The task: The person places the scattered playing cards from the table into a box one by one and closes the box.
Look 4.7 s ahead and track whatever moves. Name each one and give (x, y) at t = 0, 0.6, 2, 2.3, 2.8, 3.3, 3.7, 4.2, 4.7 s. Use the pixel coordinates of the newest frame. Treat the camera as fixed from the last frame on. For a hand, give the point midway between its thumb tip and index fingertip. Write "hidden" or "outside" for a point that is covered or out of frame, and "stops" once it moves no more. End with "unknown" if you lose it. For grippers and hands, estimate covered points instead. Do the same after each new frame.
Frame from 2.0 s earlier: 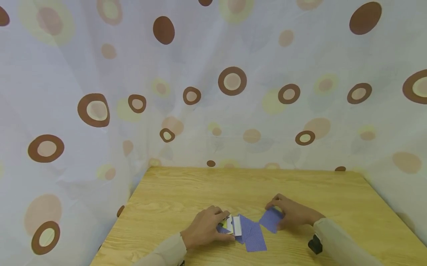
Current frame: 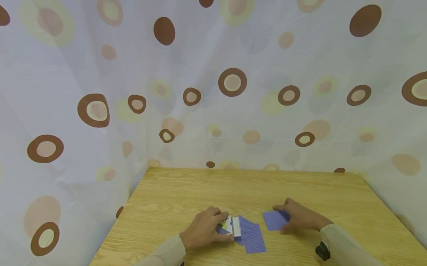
blue-backed playing card: (277, 220) (278, 226) (273, 219) (273, 217) (268, 214) (265, 215) (263, 215) (261, 215) (258, 216)
right hand: (278, 217) (280, 218) (279, 220) (278, 216) (274, 213) (272, 212) (269, 211) (267, 212) (264, 213)

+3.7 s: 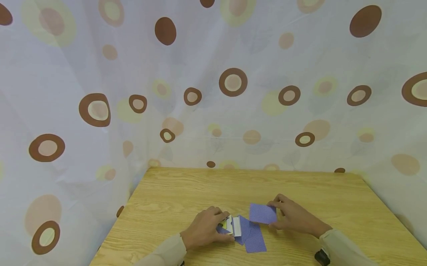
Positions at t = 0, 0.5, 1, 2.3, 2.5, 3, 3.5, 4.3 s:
blue-backed playing card: (263, 214) (261, 215) (258, 216) (249, 218) (247, 220) (245, 225) (242, 225) (235, 225)
right hand: (270, 211) (268, 212) (265, 212) (256, 216) (255, 218) (252, 221) (248, 221) (236, 221)

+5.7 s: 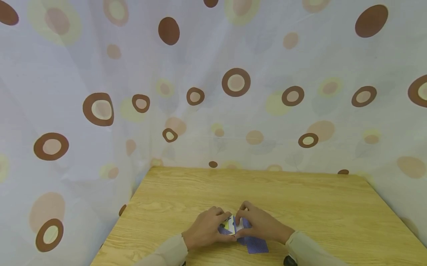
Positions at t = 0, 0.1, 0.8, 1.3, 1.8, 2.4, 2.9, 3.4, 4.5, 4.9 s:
blue-backed playing card: (246, 227) (246, 227) (246, 227) (248, 232) (256, 232) (256, 234) (255, 235) (254, 229) (262, 226) (262, 222)
right hand: (240, 227) (239, 226) (250, 222) (254, 228) (259, 224) (253, 224) (256, 227) (261, 225) (263, 221) (263, 217)

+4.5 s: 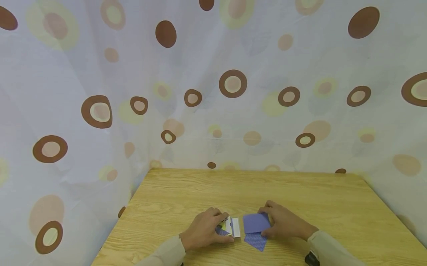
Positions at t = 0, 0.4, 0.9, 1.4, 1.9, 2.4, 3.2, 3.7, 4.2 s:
blue-backed playing card: (257, 223) (256, 219) (255, 215) (254, 212) (252, 211) (250, 212) (246, 220) (245, 222) (244, 225)
right hand: (261, 220) (262, 216) (260, 212) (259, 209) (258, 209) (255, 210) (252, 217) (251, 219) (249, 222)

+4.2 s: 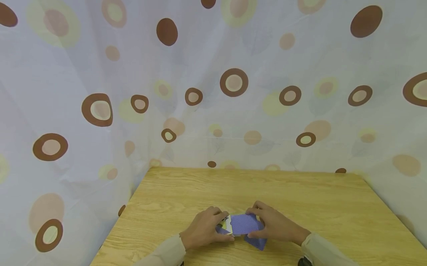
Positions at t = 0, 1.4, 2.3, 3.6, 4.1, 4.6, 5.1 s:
blue-backed playing card: (244, 224) (236, 224) (234, 224) hidden hidden hidden hidden
right hand: (249, 221) (240, 219) (239, 222) (251, 222) (257, 228) (260, 228) (264, 226)

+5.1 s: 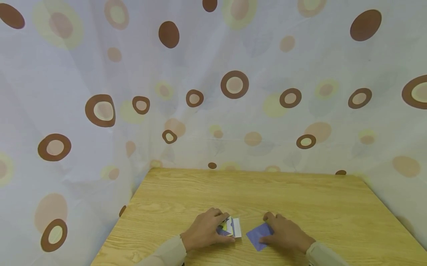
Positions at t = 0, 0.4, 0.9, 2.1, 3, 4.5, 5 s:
blue-backed playing card: (261, 236) (261, 237) (266, 233) (264, 231) (260, 218) (252, 217) (251, 216)
right hand: (264, 226) (263, 232) (269, 230) (268, 226) (264, 218) (256, 216) (255, 215)

